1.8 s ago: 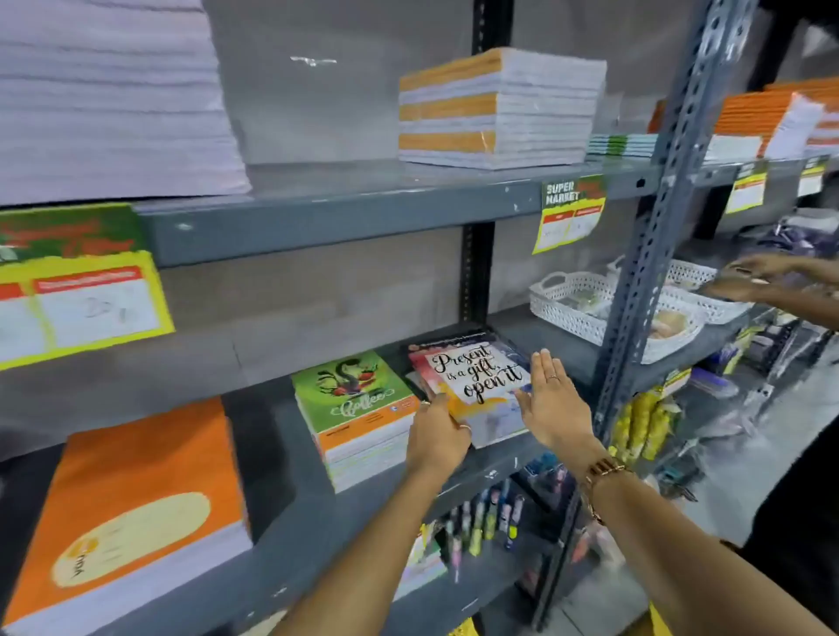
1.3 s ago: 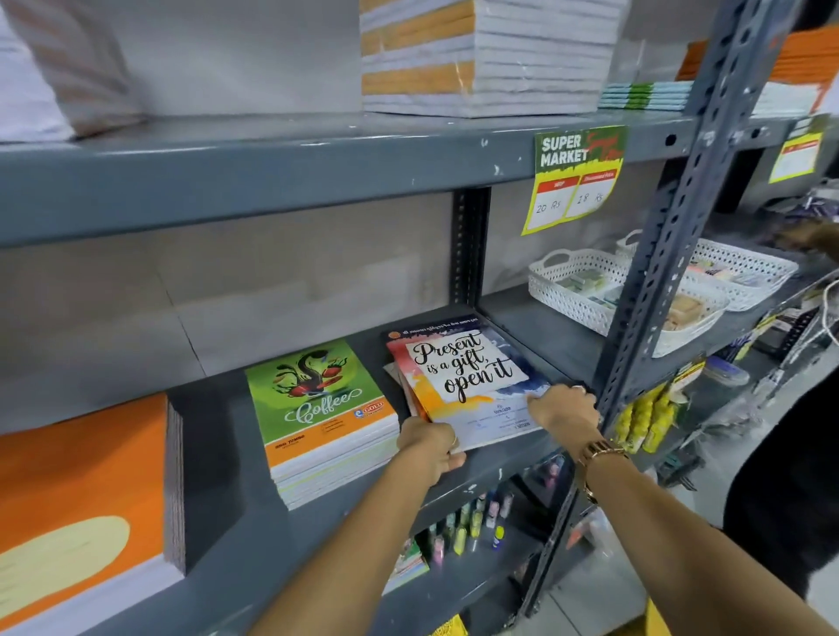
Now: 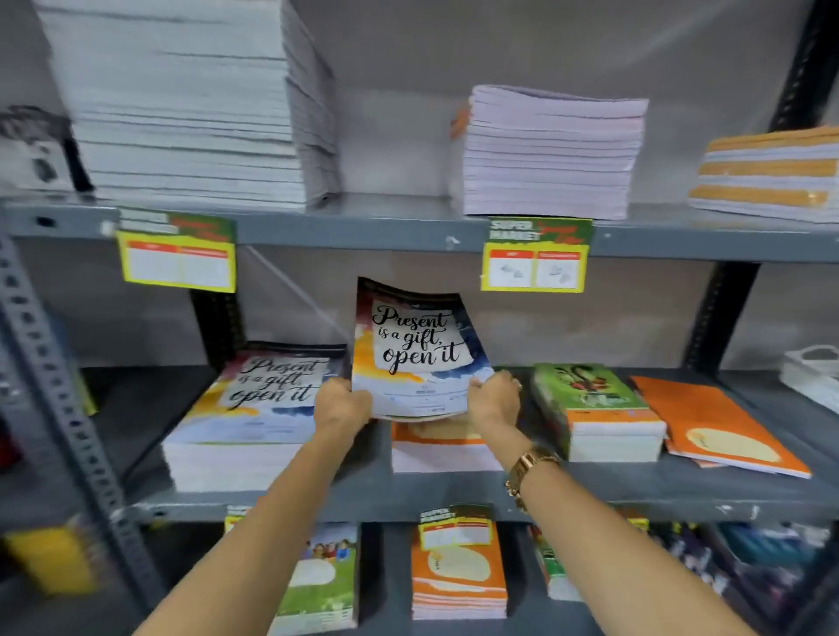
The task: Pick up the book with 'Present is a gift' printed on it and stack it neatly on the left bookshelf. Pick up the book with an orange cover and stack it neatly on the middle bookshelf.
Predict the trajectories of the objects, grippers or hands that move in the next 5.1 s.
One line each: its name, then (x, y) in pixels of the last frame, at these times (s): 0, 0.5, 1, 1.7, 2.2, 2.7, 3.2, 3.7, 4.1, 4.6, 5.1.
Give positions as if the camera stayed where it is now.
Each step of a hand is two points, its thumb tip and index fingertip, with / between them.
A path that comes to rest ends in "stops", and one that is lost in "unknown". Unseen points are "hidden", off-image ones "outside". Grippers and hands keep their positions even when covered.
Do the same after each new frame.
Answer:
'Present is a gift' book: (417, 349) (293, 371) (292, 390) (256, 388) stops
orange notebook with oval label: (714, 422) (714, 422) (714, 422) (714, 422) (714, 422) (710, 415) (732, 402) (710, 341) (570, 336) (454, 382) (448, 396)
left hand: (359, 402)/(364, 402) (170, 426)/(164, 413) (171, 432)/(180, 439) (436, 370)/(437, 356) (628, 400)/(628, 387) (703, 437)/(685, 433) (697, 427)/(686, 430) (656, 399)/(660, 382) (522, 376)/(523, 367) (403, 407)/(414, 401) (412, 410)/(410, 398)
right hand: (476, 378)/(497, 380) (310, 404)/(331, 408) (300, 423)/(324, 425) (539, 380)/(535, 371) (737, 434)/(737, 424) (769, 453)/(787, 470) (797, 419)/(782, 421) (799, 356)/(785, 359) (638, 363)/(627, 368) (506, 406)/(504, 413) (521, 411)/(517, 416)

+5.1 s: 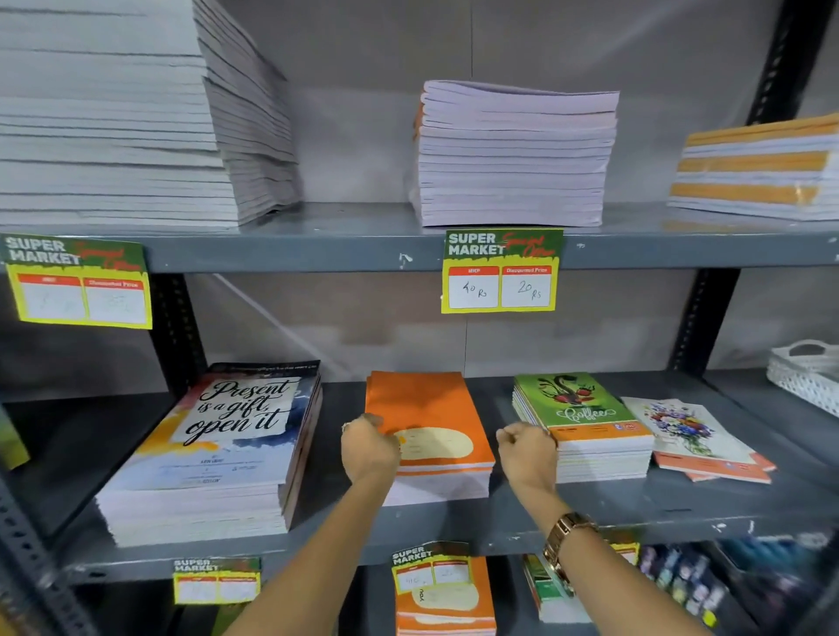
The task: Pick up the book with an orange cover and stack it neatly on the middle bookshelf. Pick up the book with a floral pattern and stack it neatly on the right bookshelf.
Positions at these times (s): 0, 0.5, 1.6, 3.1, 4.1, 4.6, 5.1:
floral bouquet notebook: (684, 433) (684, 433) (690, 423) (581, 401) (581, 401) hidden hidden
floral bouquet notebook: hidden hidden (715, 466) (691, 430) (719, 373) (591, 394) (580, 397)
left hand: (383, 439)/(382, 424) (542, 432)/(546, 411) (684, 526)/(670, 479) (660, 517)/(651, 480) (676, 521)/(669, 483) (639, 517)/(637, 500) (549, 424)/(551, 438)
right hand: (502, 433)/(498, 438) (653, 432)/(642, 421) (761, 444)/(765, 458) (720, 443)/(737, 450) (773, 381)/(786, 379) (643, 410)/(643, 407) (621, 406)/(639, 417)

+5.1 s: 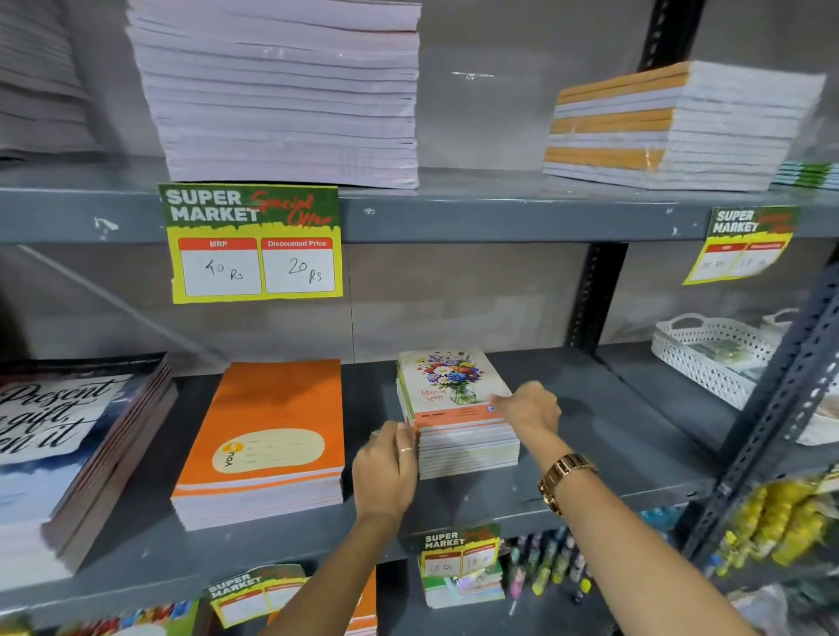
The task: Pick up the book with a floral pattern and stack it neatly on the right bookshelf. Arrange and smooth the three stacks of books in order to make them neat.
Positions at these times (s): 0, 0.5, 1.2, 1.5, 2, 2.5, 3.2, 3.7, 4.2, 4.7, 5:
left hand: (400, 421)/(408, 434) (417, 403)/(437, 404) (437, 405)/(422, 388) (437, 424)/(430, 387) (442, 431)/(437, 386) (425, 436)/(407, 394) (270, 470)/(244, 438) (208, 496)/(228, 434) (192, 506)/(225, 437) (202, 509)/(208, 428) (125, 500)/(110, 441)
right hand: (492, 393)/(511, 403) (547, 380)/(511, 397) (526, 385)/(497, 397) (502, 415)/(493, 408) (509, 433)/(494, 414) (492, 431)/(485, 411) (316, 467)/(314, 422) (284, 473)/(296, 429) (289, 478)/(294, 435) (278, 489)/(290, 430) (223, 490)/(226, 421)

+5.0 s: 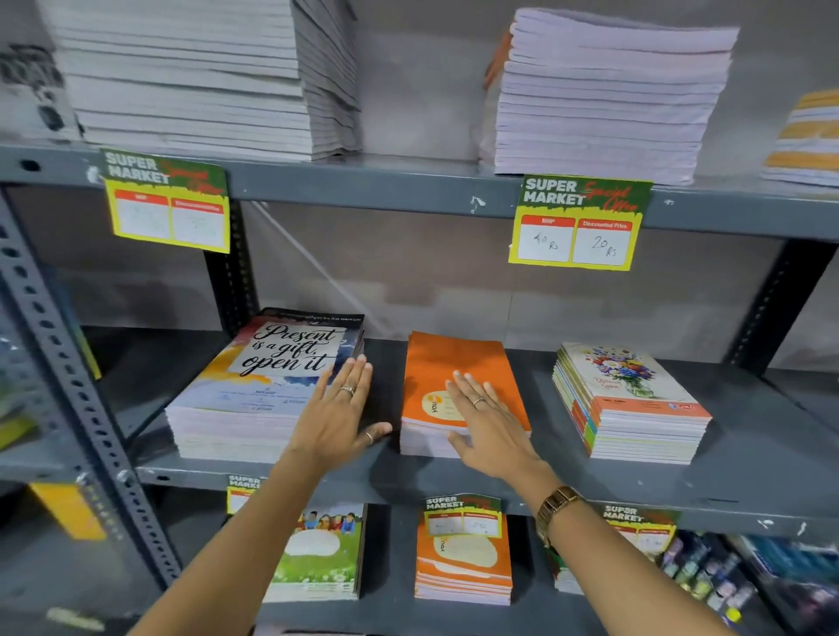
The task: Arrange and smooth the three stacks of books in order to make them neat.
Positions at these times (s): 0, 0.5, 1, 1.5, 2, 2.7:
left hand: (395, 413)/(361, 372) (255, 435)/(247, 370) (224, 415)/(218, 375) (223, 413)/(217, 374) (204, 411)/(219, 380) (216, 404)/(217, 385)
right hand: (446, 425)/(448, 371) (318, 421)/(328, 366) (273, 418)/(298, 378) (274, 413)/(293, 377) (268, 402)/(292, 380) (273, 414)/(292, 379)

